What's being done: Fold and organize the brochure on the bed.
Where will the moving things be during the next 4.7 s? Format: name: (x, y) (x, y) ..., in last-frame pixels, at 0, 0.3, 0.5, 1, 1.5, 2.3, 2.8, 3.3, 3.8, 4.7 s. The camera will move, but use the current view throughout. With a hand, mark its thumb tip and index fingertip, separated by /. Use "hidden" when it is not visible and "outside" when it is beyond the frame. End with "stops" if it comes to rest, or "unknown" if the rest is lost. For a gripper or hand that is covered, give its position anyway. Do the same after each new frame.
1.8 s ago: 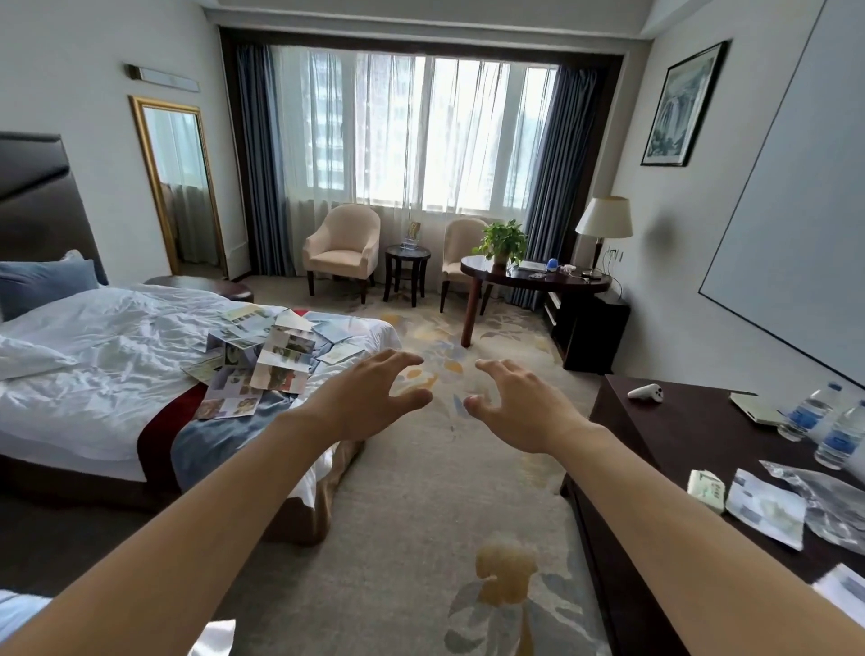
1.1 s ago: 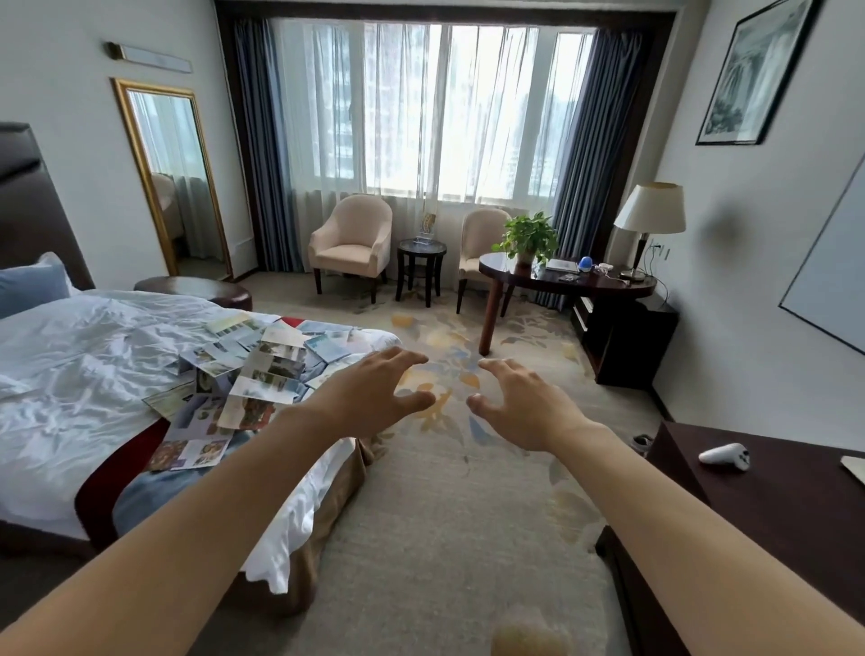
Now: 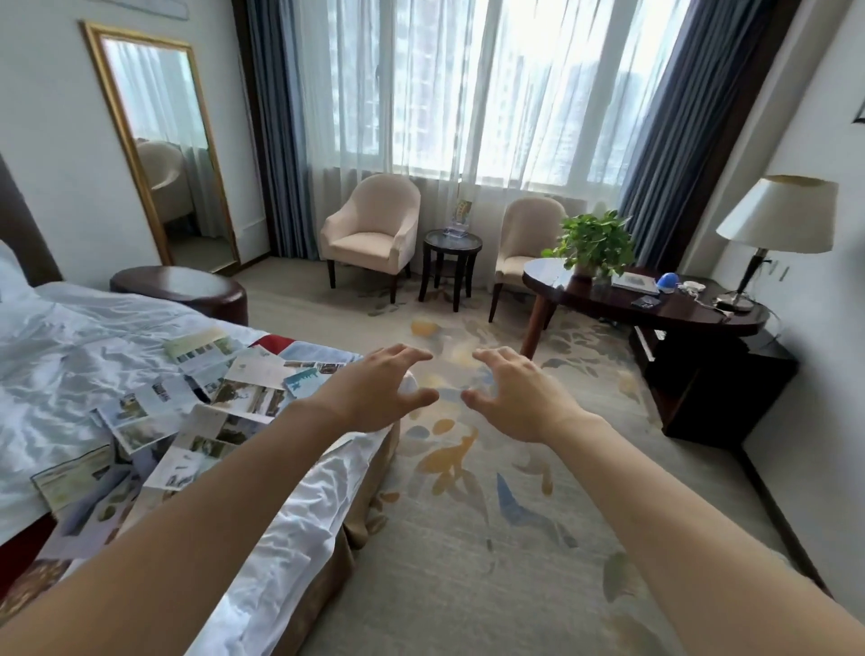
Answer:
pink brochure with red gate cover: (216, 426) (216, 426) (216, 426) (216, 426) (216, 426) (248, 454) (246, 458) (259, 448) (264, 457) (279, 437)
left hand: (435, 388)/(430, 349) (384, 333)/(377, 309) (346, 311)/(339, 293) (222, 332)/(207, 325) (155, 423)/(132, 426) (146, 487)/(147, 484) (165, 440)/(161, 440) (194, 411)/(189, 412) (204, 411)/(201, 408) (229, 393)/(220, 391)
right hand: (458, 384)/(472, 341) (398, 332)/(407, 302) (354, 317)/(360, 292) (230, 337)/(224, 326) (175, 420)/(163, 414) (168, 466)/(149, 459) (191, 420)/(174, 414) (216, 401)/(203, 402) (215, 409)/(214, 407) (242, 376)/(241, 378)

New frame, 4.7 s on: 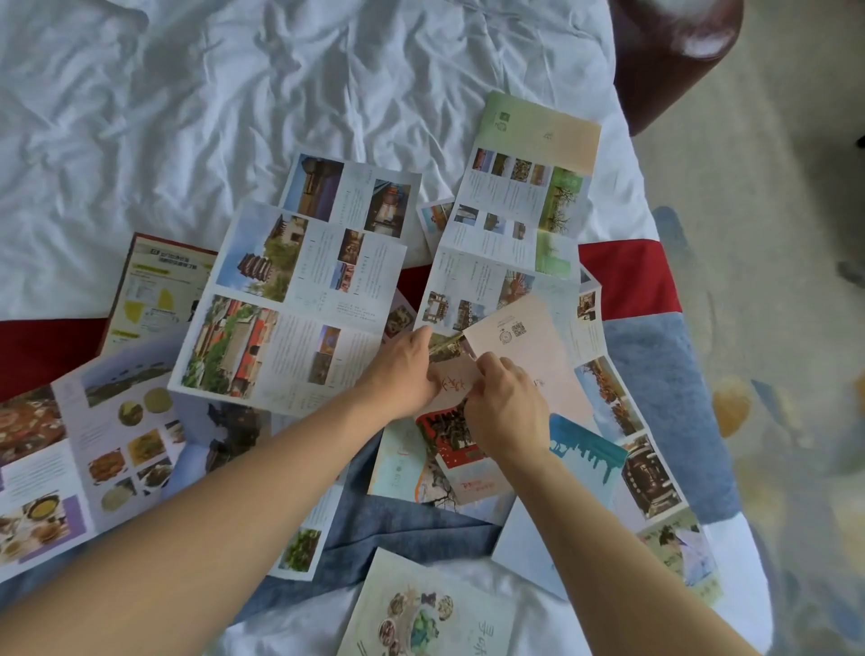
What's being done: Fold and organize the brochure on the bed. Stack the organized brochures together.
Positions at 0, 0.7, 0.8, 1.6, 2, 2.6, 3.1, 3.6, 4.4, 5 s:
pink brochure with red gate cover: (473, 413) (463, 387) (457, 374) (415, 317) (390, 305) (335, 350) (101, 572) (85, 635) (99, 643) outside
left hand: (436, 377)/(431, 352) (440, 348)/(439, 348) (433, 336)/(433, 336) (370, 333)/(368, 332) (361, 306)/(366, 277) (301, 363)/(270, 294) (70, 605)/(39, 534) outside/(76, 593) outside/(105, 596) (2, 529)/outside
right hand: (483, 381)/(478, 376) (481, 360)/(501, 314) (473, 350)/(487, 308) (447, 344)/(415, 330) (437, 305)/(461, 285) (382, 371)/(356, 341) (128, 594)/(158, 506) (104, 649)/(94, 583) outside/(112, 595) (61, 551)/(68, 512)

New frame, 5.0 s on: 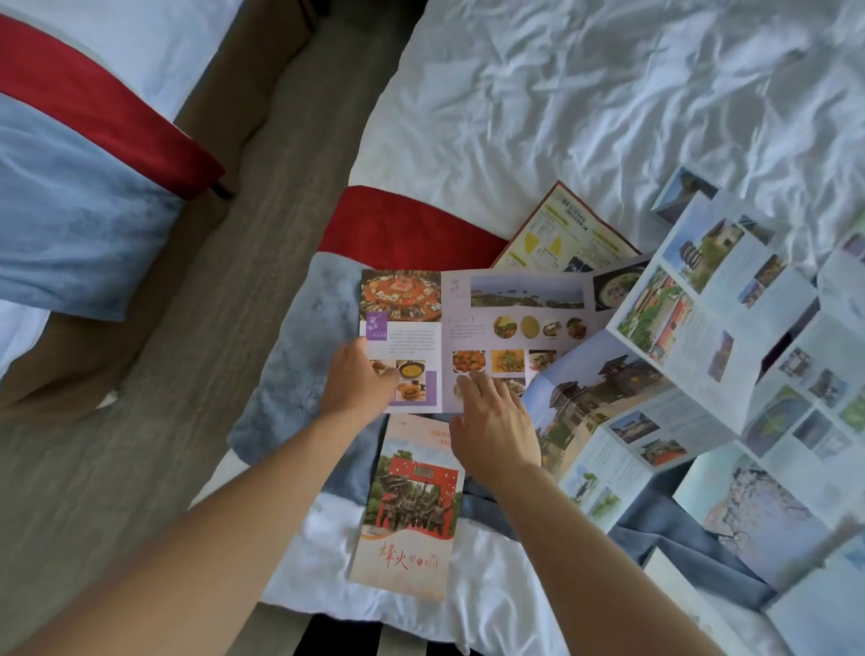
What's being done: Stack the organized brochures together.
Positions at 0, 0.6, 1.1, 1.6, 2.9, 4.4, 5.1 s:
food brochure with crab cover: (480, 338) (500, 334) (527, 340) (513, 334) (484, 336) (416, 484) (420, 495)
left hand: (394, 369)/(386, 351) (426, 311)/(433, 322) (466, 346)/(462, 350) (459, 344)/(462, 339) (446, 343)/(457, 326) (395, 475)/(391, 430) (411, 513)/(432, 454)
right hand: (458, 413)/(461, 383) (503, 363)/(510, 342) (561, 389)/(564, 368) (526, 346)/(541, 337) (509, 342)/(528, 319) (444, 510)/(460, 427) (425, 525)/(445, 461)

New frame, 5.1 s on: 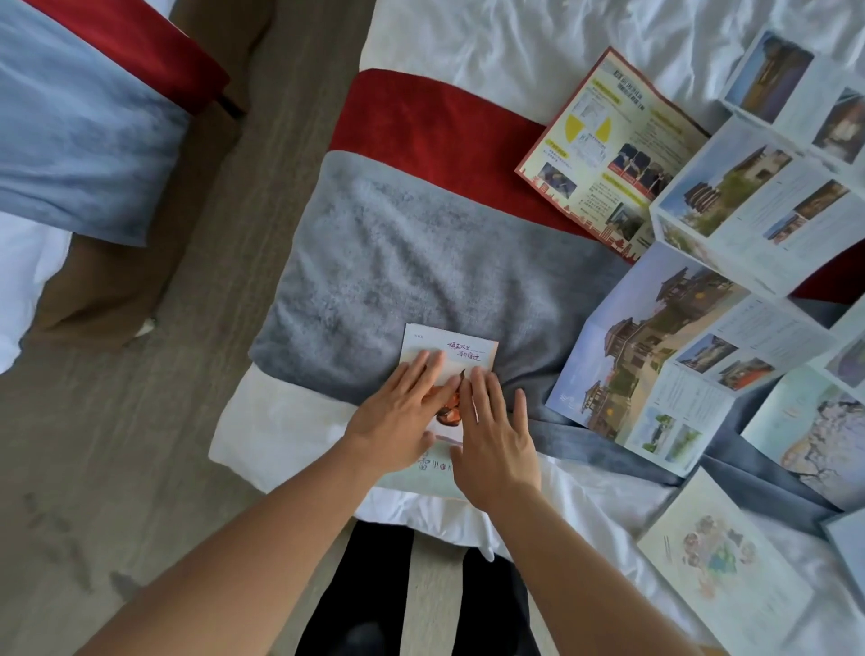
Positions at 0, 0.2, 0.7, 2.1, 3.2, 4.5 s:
food brochure with crab cover: (443, 410) (445, 410) (439, 411) (438, 341) stops
blue-green brochure with statue cover: (723, 264) (723, 264) (723, 264) (690, 268) (702, 238) (680, 281)
left hand: (434, 428)/(455, 369) (435, 427)/(456, 370) (418, 385)/(419, 339) (599, 314)/(573, 290) (589, 277)/(597, 282) (631, 286)/(641, 283)
right hand: (449, 439)/(469, 375) (450, 438)/(469, 376) (467, 409)/(484, 349) (701, 298)/(733, 237) (748, 308)/(727, 309) (741, 312)/(740, 286)

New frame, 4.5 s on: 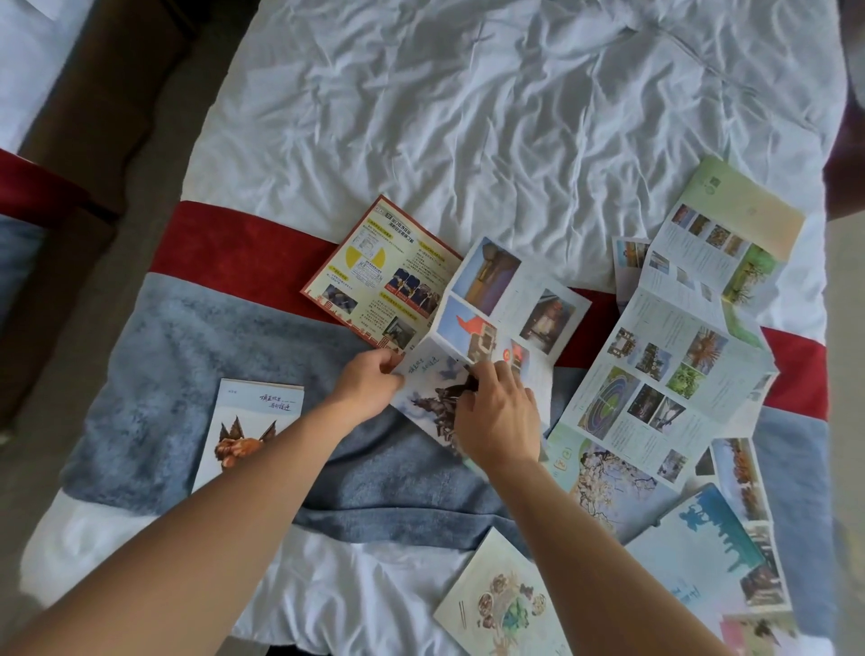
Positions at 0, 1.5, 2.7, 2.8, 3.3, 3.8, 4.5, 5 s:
blue-green brochure with statue cover: (484, 354) (438, 402) (264, 464) (264, 465) (268, 457) (276, 451) (271, 456) (271, 481)
left hand: (401, 376)/(408, 374) (407, 385)/(399, 343) (215, 471)/(232, 424) (218, 478)/(233, 431) (232, 487)/(247, 424) (246, 472)/(261, 412) (248, 456)/(267, 390) (289, 403)/(292, 378)
right hand: (471, 396)/(473, 372) (465, 401)/(483, 340) (266, 480)/(287, 417) (267, 484)/(284, 423) (259, 494)/(267, 429) (263, 480)/(268, 419) (283, 460)/(280, 406) (299, 414)/(306, 378)

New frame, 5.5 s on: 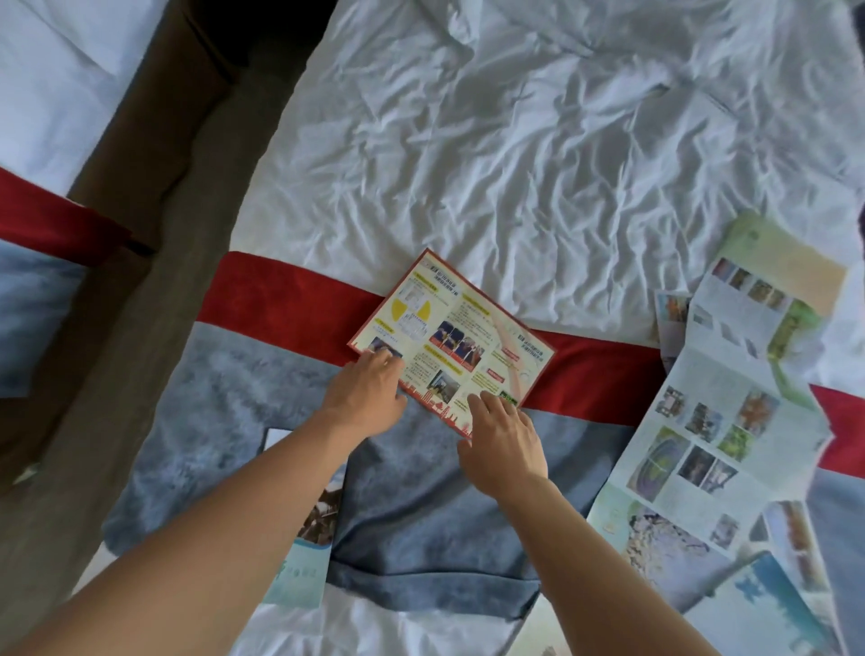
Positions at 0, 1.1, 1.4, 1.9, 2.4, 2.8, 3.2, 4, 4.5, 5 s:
red brochure with yellow inside: (451, 341) (484, 365) (482, 360) (479, 363) (479, 370) (455, 389) (341, 461) (291, 520) (297, 512) (298, 513)
left hand: (405, 388)/(400, 364) (438, 360)/(425, 337) (433, 357)/(441, 350) (461, 374)/(466, 366) (451, 362)/(454, 323) (423, 384)/(439, 351) (308, 461)/(325, 418) (275, 530)/(282, 483) (285, 524)/(300, 467) (286, 560)/(300, 465)
right hand: (465, 432)/(471, 397) (505, 397)/(520, 376) (506, 372)/(524, 369) (498, 363)/(511, 353) (492, 379)/(517, 335) (466, 403)/(480, 352) (358, 468)/(367, 413) (312, 528)/(316, 483) (309, 526)/(311, 476) (289, 563)/(319, 463)

